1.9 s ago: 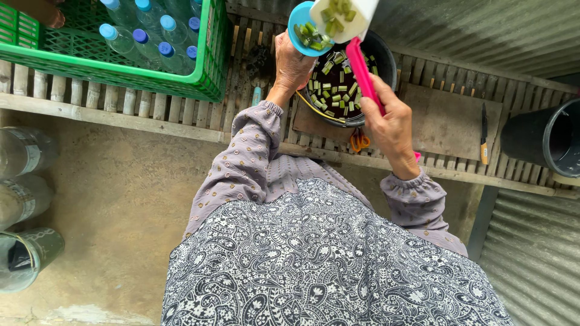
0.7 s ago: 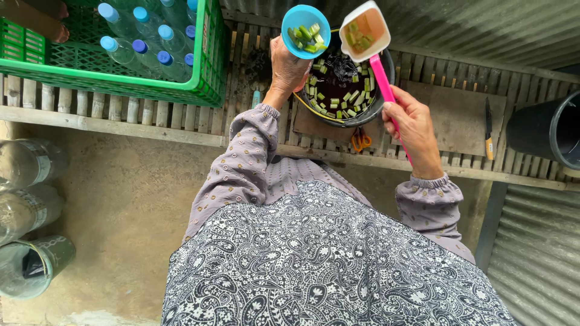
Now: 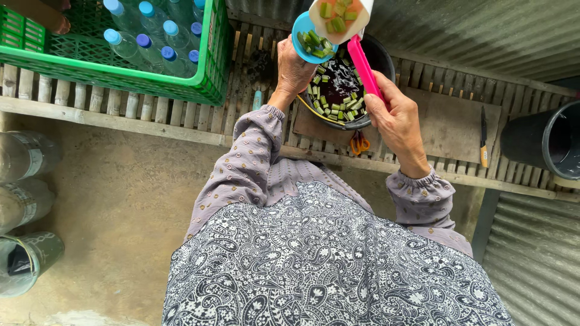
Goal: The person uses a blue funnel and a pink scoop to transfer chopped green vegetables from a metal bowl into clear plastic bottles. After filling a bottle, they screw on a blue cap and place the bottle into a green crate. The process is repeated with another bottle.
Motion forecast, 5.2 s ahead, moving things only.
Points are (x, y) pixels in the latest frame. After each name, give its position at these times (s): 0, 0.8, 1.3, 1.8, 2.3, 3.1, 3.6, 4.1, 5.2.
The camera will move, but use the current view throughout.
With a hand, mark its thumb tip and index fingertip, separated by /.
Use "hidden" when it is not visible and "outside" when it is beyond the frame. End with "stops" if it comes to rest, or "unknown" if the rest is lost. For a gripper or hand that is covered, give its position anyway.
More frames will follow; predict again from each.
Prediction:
white scoop with pink handle: (355, 49) (354, 51) (352, 52) (349, 53) (349, 54) (348, 54) (349, 54) (348, 54) (343, 59)

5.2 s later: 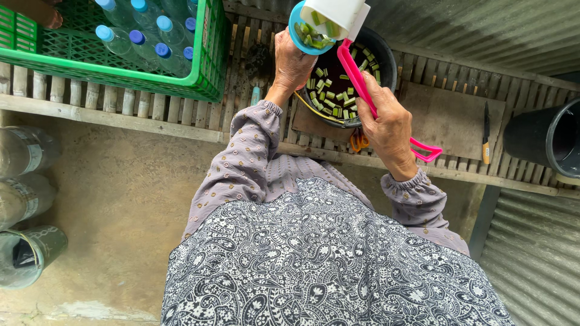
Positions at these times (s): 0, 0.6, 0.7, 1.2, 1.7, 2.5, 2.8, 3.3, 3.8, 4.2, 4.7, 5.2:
white scoop with pink handle: (344, 53) (376, 53) (360, 68) (354, 84) (383, 51) (353, 46) (351, 46) (351, 45) (348, 46) stops
right hand: (358, 98)/(366, 71) (376, 91)/(381, 69) (367, 95)/(367, 81) (360, 103)/(360, 94) (392, 97)/(393, 74) (364, 93)/(371, 64) (362, 94)/(369, 66) (363, 93)/(367, 64) (361, 95)/(368, 67) stops

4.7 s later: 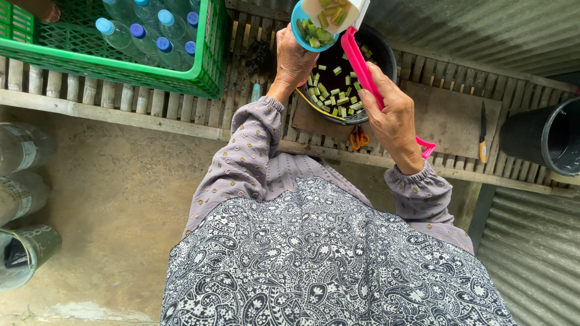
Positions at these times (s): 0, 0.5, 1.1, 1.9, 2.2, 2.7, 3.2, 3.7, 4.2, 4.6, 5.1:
blue funnel: (313, 28) (312, 28) (312, 28) (313, 29) (313, 29) (312, 29) (310, 25) (306, 27) (309, 32) (318, 40) (315, 39)
white scoop with pink handle: (349, 42) (348, 42) (346, 43) (346, 44) (346, 45) (346, 46) (383, 49) (345, 81) (364, 51) stops
left hand: (327, 43)/(318, 36) (325, 43)/(316, 35) (323, 41)/(317, 32) (331, 44)/(318, 29) (331, 46)/(320, 32) (331, 44)/(320, 31) (326, 44)/(317, 32) (318, 47)/(312, 36) (319, 50)/(313, 38) (321, 55)/(309, 34) (318, 57)/(315, 47)
right hand: (361, 91)/(370, 62) (360, 91)/(369, 64) (359, 94)/(368, 64) (359, 93)/(366, 65) (359, 92)/(367, 64) (359, 94)/(368, 65) (375, 95)/(378, 74) (343, 107)/(347, 98) (334, 73)/(337, 58) (317, 68)/(319, 54) (315, 67)/(319, 55)

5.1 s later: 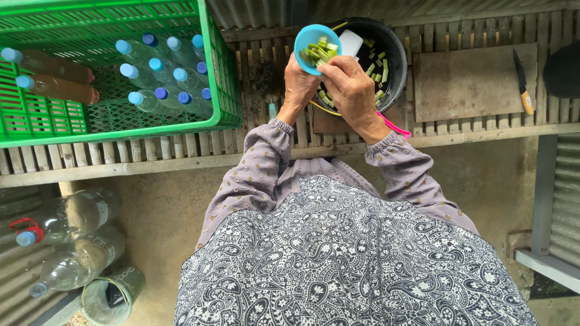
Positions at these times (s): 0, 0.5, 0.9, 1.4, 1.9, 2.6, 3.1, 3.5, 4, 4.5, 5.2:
blue funnel: (317, 49) (371, 46) (344, 80) (343, 92) (338, 100) (435, 84) (398, 88) (388, 93) (388, 97) (388, 97) hidden
clear plastic bottle with reddish liquid: (310, 89) (307, 76) (304, 81) (305, 80) (314, 83) (300, 73) (305, 68) (302, 65) (297, 66) (298, 76) (328, 79)
dark blue bottle cap: hidden hidden hidden hidden hidden hidden (374, 83) (374, 83) (385, 83) (399, 82) (336, 73)
left hand: (326, 63)/(321, 54) (323, 60)/(315, 60) (318, 63)/(312, 64) (320, 63)/(314, 63) (324, 63)/(318, 63) (294, 53)/(292, 51) (292, 47)/(287, 49) (288, 46)/(281, 48) (282, 51)/(278, 52) (286, 62)/(284, 62) (347, 75)/(335, 62)
right hand: (322, 76)/(322, 66) (366, 71)/(367, 64) (347, 88)/(346, 88) (348, 97)/(346, 100) (346, 101)/(344, 103) (429, 95)/(434, 87) (394, 94)/(393, 88) (384, 102)/(384, 98) (373, 87)/(373, 78) (399, 81)/(402, 74) (332, 83)/(325, 65)

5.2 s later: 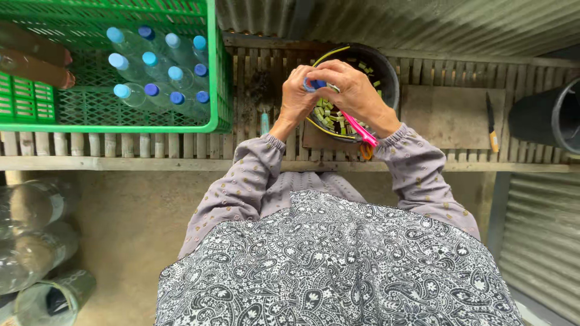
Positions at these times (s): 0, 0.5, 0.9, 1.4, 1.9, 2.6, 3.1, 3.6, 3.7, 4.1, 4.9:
clear plastic bottle with reddish liquid: (311, 88) (317, 79) (317, 75) (318, 78) (313, 79) (310, 78) (308, 76) (306, 74) (301, 69) (226, 51) (33, 30)
dark blue bottle cap: (319, 83) (325, 76) (324, 70) (322, 71) (320, 69) (316, 68) (315, 66) (311, 63) (302, 57) (202, 33) outside
left hand: (328, 86)/(318, 73) (331, 99)/(306, 59) (330, 89)/(312, 62) (329, 91)/(313, 63) (325, 92)/(310, 63) (321, 93)/(308, 63) (319, 93)/(306, 62) (316, 87)/(297, 60) (309, 86)/(287, 55) (221, 79)/(175, 40) (27, 49)/outside
right hand: (315, 93)/(310, 75) (326, 89)/(313, 74) (321, 81)/(319, 63) (318, 83)/(311, 63) (314, 84)/(313, 62) (307, 82)/(308, 58) (307, 81)/(308, 57) (292, 80)/(297, 59) (280, 77)/(284, 56) (168, 70)/(159, 45) outside

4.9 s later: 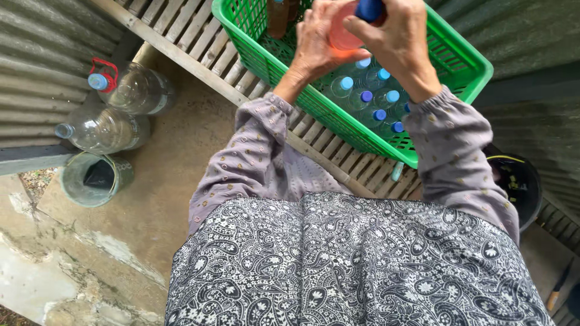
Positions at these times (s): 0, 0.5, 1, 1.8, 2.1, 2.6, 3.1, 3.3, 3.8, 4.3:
clear plastic bottle with reddish liquid: (349, 26) outside (262, 5) (263, 14) (265, 12) (298, 35) (338, 60) stops
dark blue bottle cap: (369, 9) outside outside (261, 7) (262, 5) (296, 24) (336, 45) stops
empty clear bottle with light blue cap: (341, 90) (341, 90) (341, 90) (341, 90) (341, 90) (341, 90) (341, 90) (356, 97) (391, 114) (457, 134)
left hand: (365, 57)/outside outside (244, 0)/(259, 13) outside/(251, 8) outside/(256, 3) outside (406, 87)/(411, 65) (415, 119)/(428, 99) (404, 126)/(422, 103) (481, 164)/(522, 130)
right hand: (353, 24)/(367, 4) outside outside (264, 24)/(281, 4) (252, 7)/outside outside (411, 88)/(427, 74) (410, 126)/(415, 114) (414, 128)/(422, 117) (512, 153)/(536, 142)

